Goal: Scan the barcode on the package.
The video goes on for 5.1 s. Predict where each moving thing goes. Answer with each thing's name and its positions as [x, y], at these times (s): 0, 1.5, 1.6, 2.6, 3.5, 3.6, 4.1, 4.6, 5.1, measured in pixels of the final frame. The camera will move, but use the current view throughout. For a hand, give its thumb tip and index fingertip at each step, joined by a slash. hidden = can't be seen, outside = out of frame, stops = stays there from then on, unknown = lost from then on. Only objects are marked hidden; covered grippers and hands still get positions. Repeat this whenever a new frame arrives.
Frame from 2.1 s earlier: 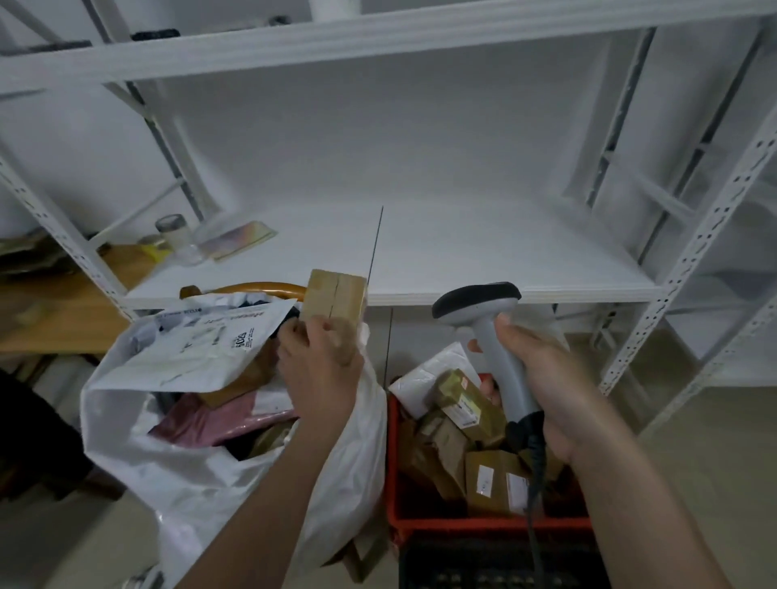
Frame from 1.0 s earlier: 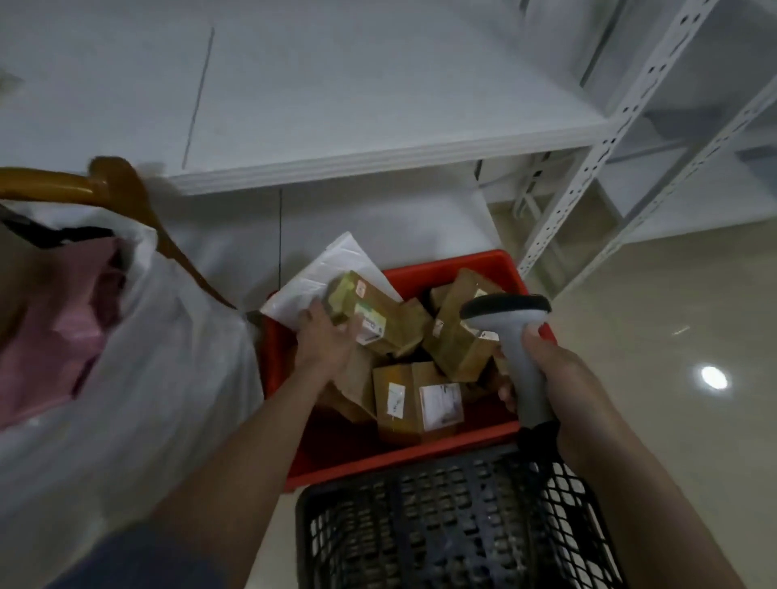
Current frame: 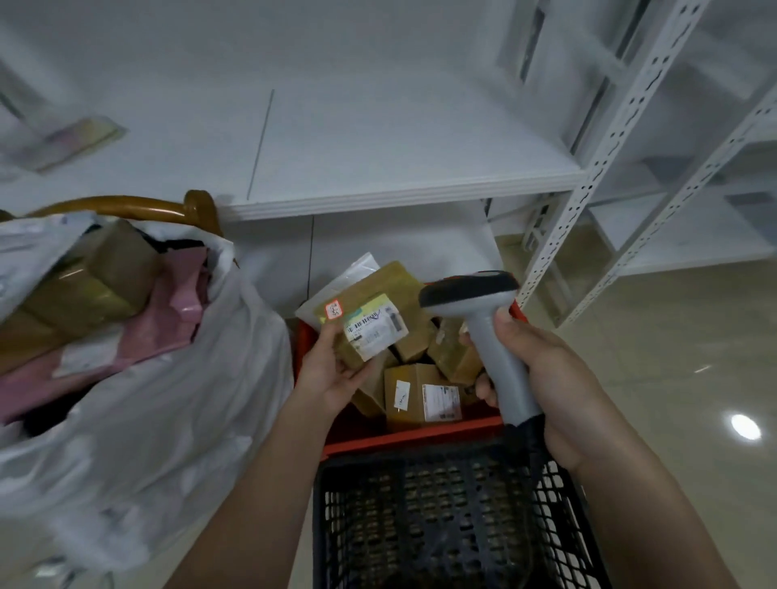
gray barcode scanner: [495, 346] [299, 347] [285, 349] [370, 328] [470, 366] [475, 362] [491, 373] [492, 352] [540, 339]
taped box with yellow-green label: [370, 316] [75, 339] [61, 330] [106, 313] stops
long brown box with 010 label: [370, 386] [370, 386] [370, 386] [370, 386] [349, 371] [353, 362] [393, 317] [410, 425] [383, 371]
left hand: [348, 322]/[357, 330] outside outside [205, 351]/[204, 354] [361, 381]/[321, 357] [366, 387]/[329, 346] [377, 392]/[413, 360] [377, 422]/[394, 326] [377, 383]/[363, 383]
right hand: [492, 304]/[462, 323] [268, 294]/[263, 340] [250, 300]/[251, 350] [353, 289]/[343, 320] [455, 347]/[449, 360] [456, 340]/[456, 351] [450, 329]/[455, 349] [476, 433]/[469, 356] [525, 308]/[507, 322]

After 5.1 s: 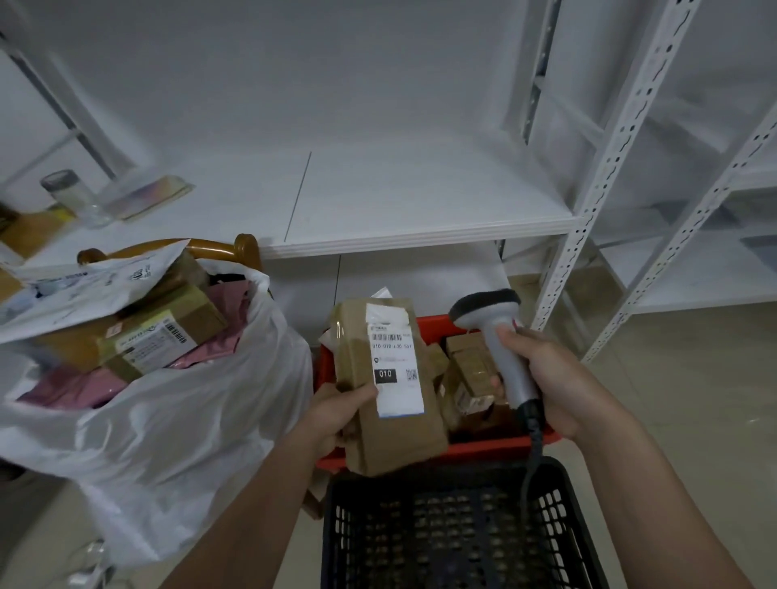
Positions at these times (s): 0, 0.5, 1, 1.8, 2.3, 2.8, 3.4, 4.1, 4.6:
gray barcode scanner: [504, 350] [477, 351] [336, 365] [240, 351] [259, 363] [254, 338] [266, 321] [227, 303] [228, 292]
long brown box with 010 label: [386, 383] [372, 373] [256, 369] [11, 299] [76, 309] [87, 302] [101, 317] [72, 295] [72, 295]
large white woven sack: [164, 419] [164, 419] [164, 419] [164, 419] [162, 439] [144, 436] [129, 421] [121, 431] [128, 430]
left hand: [379, 390]/[370, 392] [369, 379]/[360, 385] [232, 386]/[212, 373] outside [41, 308]/[53, 316] [57, 313]/[28, 268] [71, 333]/[78, 273] outside/[28, 259] outside
right hand: [491, 325]/[478, 337] [465, 314]/[440, 343] [311, 329]/[299, 344] [210, 349]/[229, 346] [232, 367]/[240, 372] [226, 338]/[239, 337] [240, 319]/[251, 318] [215, 304]/[212, 311] [218, 305]/[209, 307]

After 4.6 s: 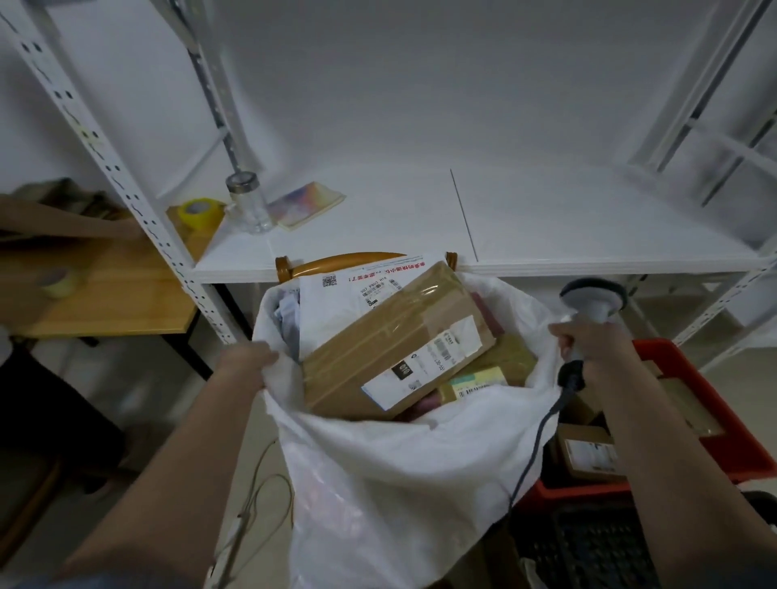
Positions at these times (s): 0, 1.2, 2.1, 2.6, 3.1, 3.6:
gray barcode scanner: [588, 322] [605, 305] [487, 245] [485, 265] [496, 252] [505, 239]
large white woven sack: [407, 455] [410, 429] [483, 389] [485, 382] [465, 407] [482, 402]
left hand: [272, 354]/[260, 356] [278, 315]/[270, 312] [353, 244]/[344, 241] [363, 253]/[354, 263] [394, 257]/[387, 278] [366, 264]/[356, 281]
right hand: [550, 333]/[565, 336] [570, 326]/[592, 323] [471, 255]/[468, 250] [469, 275]/[468, 267] [474, 265]/[482, 257] [480, 250]/[489, 243]

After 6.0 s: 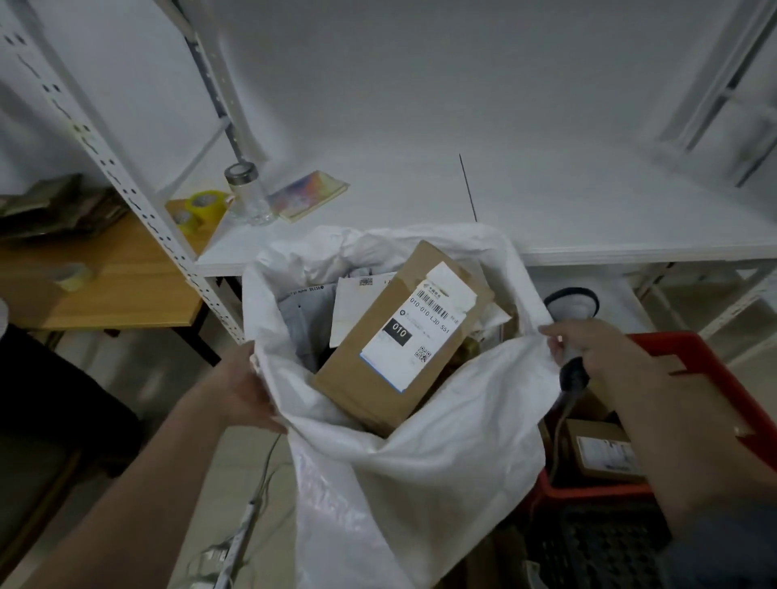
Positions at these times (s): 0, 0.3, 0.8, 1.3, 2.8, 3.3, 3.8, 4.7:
gray barcode scanner: [572, 330] [646, 260] [655, 264] [742, 194] outside outside outside outside
large white woven sack: [407, 443] [390, 426] [394, 427] [421, 406] [358, 419] stops
taped box with barcode and red sticker: hidden [663, 422] [663, 422] [663, 422] [663, 422] [656, 423] [655, 391] [701, 404]
left hand: [281, 356]/[301, 368] [209, 284]/[214, 284] [205, 282]/[222, 279] [199, 201]/[214, 200] [735, 438]/[738, 390] [694, 416]/[718, 396] [682, 384]/[670, 382] [717, 408]/[684, 403]
right hand: [535, 334]/[548, 341] [592, 258]/[621, 268] [602, 263]/[620, 278] [675, 197]/[698, 204] outside outside outside outside

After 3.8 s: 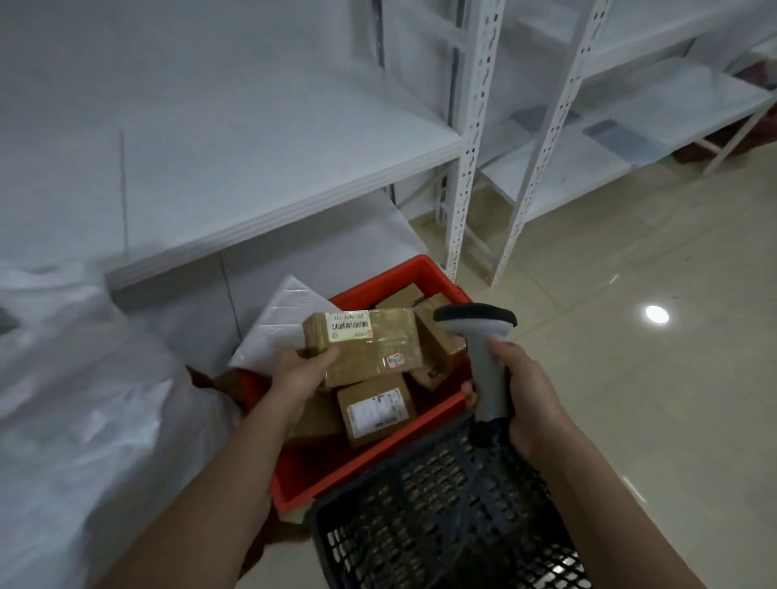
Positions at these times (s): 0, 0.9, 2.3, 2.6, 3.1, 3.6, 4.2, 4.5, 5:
gray barcode scanner: [486, 362] [440, 496] [174, 334] [285, 292] [445, 337] [453, 363] [454, 366] [464, 373] [492, 282]
taped box with barcode and red sticker: [363, 344] [334, 370] outside outside stops
square brown box with white shipping label: [375, 409] [375, 409] [375, 409] [375, 409] [375, 409] [375, 409] [392, 390] [388, 390] [348, 316]
left hand: [340, 345]/[334, 346] [288, 395]/[272, 398] outside outside [346, 399]/[344, 397] [375, 412]/[370, 417] [366, 384]/[365, 394] [365, 381]/[343, 388] [336, 371]/[334, 354]
right hand: [484, 336]/[466, 344] [400, 427]/[389, 422] [139, 276]/[135, 309] [247, 251]/[268, 273] [435, 312]/[431, 324] [447, 347]/[442, 358] [448, 348]/[442, 358] [457, 352]/[453, 362] [482, 245]/[468, 258]

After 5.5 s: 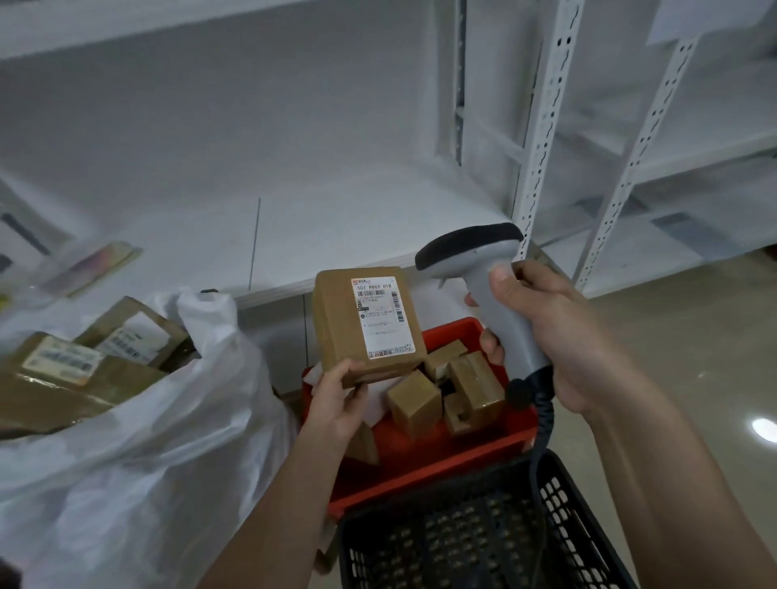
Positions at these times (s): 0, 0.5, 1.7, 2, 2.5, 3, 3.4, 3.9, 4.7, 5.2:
gray barcode scanner: [498, 304] [458, 313] [166, 369] [222, 359] [447, 356] [481, 385] [505, 420] [517, 405] [464, 386] [492, 362]
square brown box with white shipping label: [368, 322] [342, 326] outside stops
small brown box with white label: [414, 401] [414, 401] [414, 401] [414, 401] [414, 401] [414, 396] [423, 406] [458, 377] [436, 458] [371, 380]
left hand: [366, 366]/[362, 352] [336, 377]/[328, 368] outside outside [326, 337]/[328, 317] [407, 406]/[387, 379] [422, 428]/[402, 388] [426, 435]/[446, 387] [405, 470]/[416, 387] [379, 401]/[367, 408]
right hand: [483, 262]/[476, 272] [438, 267]/[432, 271] [138, 336]/[162, 340] [200, 326]/[215, 335] [438, 325]/[437, 332] [480, 365]/[477, 375] [503, 399]/[498, 413] [487, 371]/[510, 399] [464, 462]/[461, 373] [473, 334]/[465, 344]

